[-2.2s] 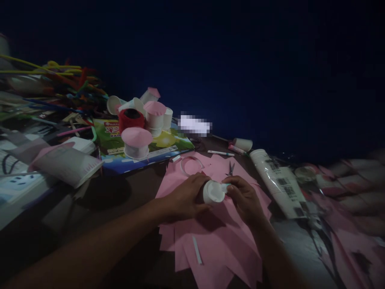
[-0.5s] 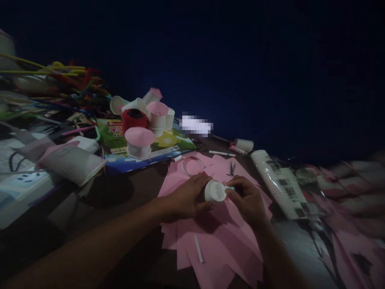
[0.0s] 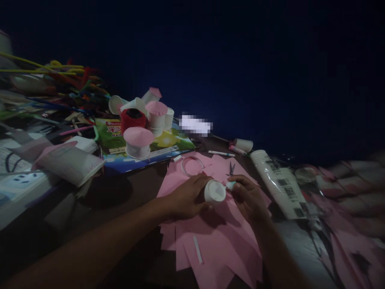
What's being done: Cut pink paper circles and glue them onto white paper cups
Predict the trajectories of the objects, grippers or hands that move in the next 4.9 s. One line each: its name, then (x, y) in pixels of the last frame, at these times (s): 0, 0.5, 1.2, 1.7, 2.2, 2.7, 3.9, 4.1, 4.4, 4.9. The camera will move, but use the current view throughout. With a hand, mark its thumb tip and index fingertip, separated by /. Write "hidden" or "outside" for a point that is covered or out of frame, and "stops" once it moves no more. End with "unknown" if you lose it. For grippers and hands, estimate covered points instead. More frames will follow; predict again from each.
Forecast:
right hand: (231, 185)/(230, 181) (226, 187)/(226, 186) (234, 183)/(232, 178) (233, 183)/(229, 178) (229, 193)/(226, 188) (228, 189)/(225, 184) (229, 187)/(224, 182) (229, 186)/(224, 182) (230, 188)/(225, 184) (234, 185)/(229, 181)

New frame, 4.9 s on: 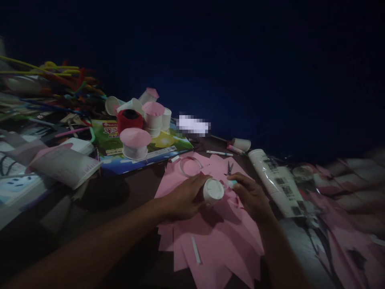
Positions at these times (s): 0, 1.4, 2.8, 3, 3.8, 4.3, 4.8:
small blue-white glue piece: (232, 184) (225, 190) (225, 184) (225, 183) (223, 181) (224, 181) (229, 180)
right hand: (231, 185)/(226, 181) (226, 188)/(225, 187) (227, 184)/(225, 180) (226, 183)/(224, 179) (222, 181)/(223, 178) (223, 181)/(223, 179) (229, 179)/(230, 176)

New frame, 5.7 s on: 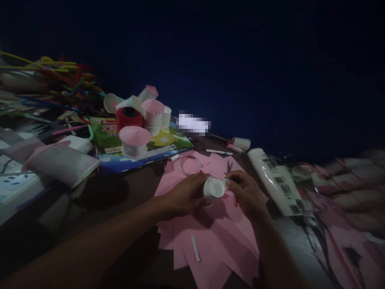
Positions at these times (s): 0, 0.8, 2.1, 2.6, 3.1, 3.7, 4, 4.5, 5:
small blue-white glue piece: (227, 183) (225, 183) (229, 177) (223, 179) (223, 180) (224, 180) (225, 178) (223, 174) (234, 172)
right hand: (225, 182)/(226, 180) (225, 178)/(225, 179) (232, 175)/(229, 173) (225, 180)/(224, 174) (223, 181)/(223, 176) (225, 182)/(225, 176) (226, 179)/(226, 174) (223, 174)/(224, 172) (240, 169)/(236, 169)

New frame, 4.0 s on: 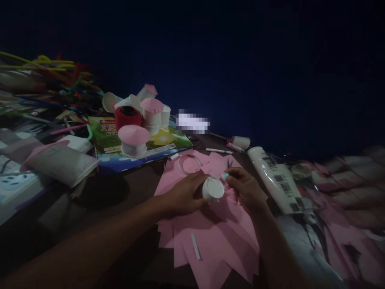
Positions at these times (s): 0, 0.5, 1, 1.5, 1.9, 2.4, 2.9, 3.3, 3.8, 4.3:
small blue-white glue piece: (224, 177) (223, 173) (234, 171) (232, 164) (219, 162) (215, 166) (214, 166) (213, 166) (218, 138) (214, 142)
right hand: (225, 178)/(226, 172) (223, 173)/(223, 171) (239, 168)/(236, 167) (234, 160)/(232, 162) (224, 158)/(221, 160) (219, 158)/(221, 155) (218, 158)/(216, 163) (218, 169)/(214, 166) (218, 140)/(218, 139) (216, 144)/(218, 142)

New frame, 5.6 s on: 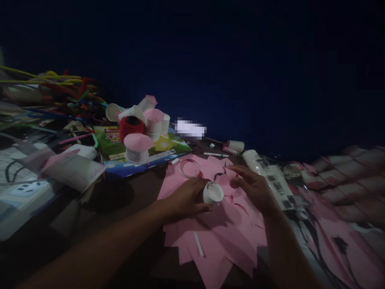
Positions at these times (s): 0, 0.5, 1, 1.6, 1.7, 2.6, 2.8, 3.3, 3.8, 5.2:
white paper cup: (212, 193) (206, 196) (207, 198) hidden hidden hidden hidden hidden (208, 195) (170, 144)
pink paper cone: (231, 173) (209, 191) (212, 191) (207, 193) (207, 193) (205, 190) (205, 191) (206, 190) (212, 186) (173, 134)
left hand: (213, 210)/(214, 187) (213, 209)/(207, 192) (213, 209)/(206, 194) (212, 207)/(212, 191) (212, 207)/(214, 189) unknown
right hand: (231, 177)/(227, 168) (218, 196)/(210, 183) (217, 194)/(214, 171) (204, 201)/(197, 184) (204, 201)/(197, 184) (205, 195)/(199, 176) (202, 195)/(198, 178) (202, 195)/(196, 178) (228, 195)/(227, 170) (175, 149)/(176, 144)

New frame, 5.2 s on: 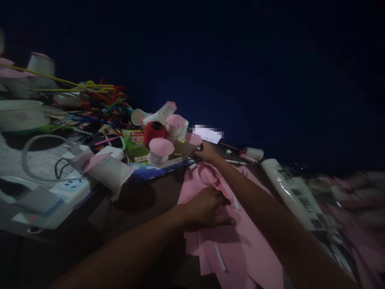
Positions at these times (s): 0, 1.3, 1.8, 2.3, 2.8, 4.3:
blue and white glue stick: hidden (298, 229) (229, 186) (233, 194) (266, 180) (226, 186)
left hand: (236, 227)/(234, 208) (231, 205)/(231, 208) (225, 179)/(222, 181) (230, 199)/(228, 200) (227, 186)/(228, 187) (231, 190)/(229, 189)
right hand: (193, 153)/(194, 148) (297, 232)/(291, 222) (237, 188)/(230, 186) (242, 186)/(236, 191) (280, 176)/(274, 182) (236, 190)/(226, 194)

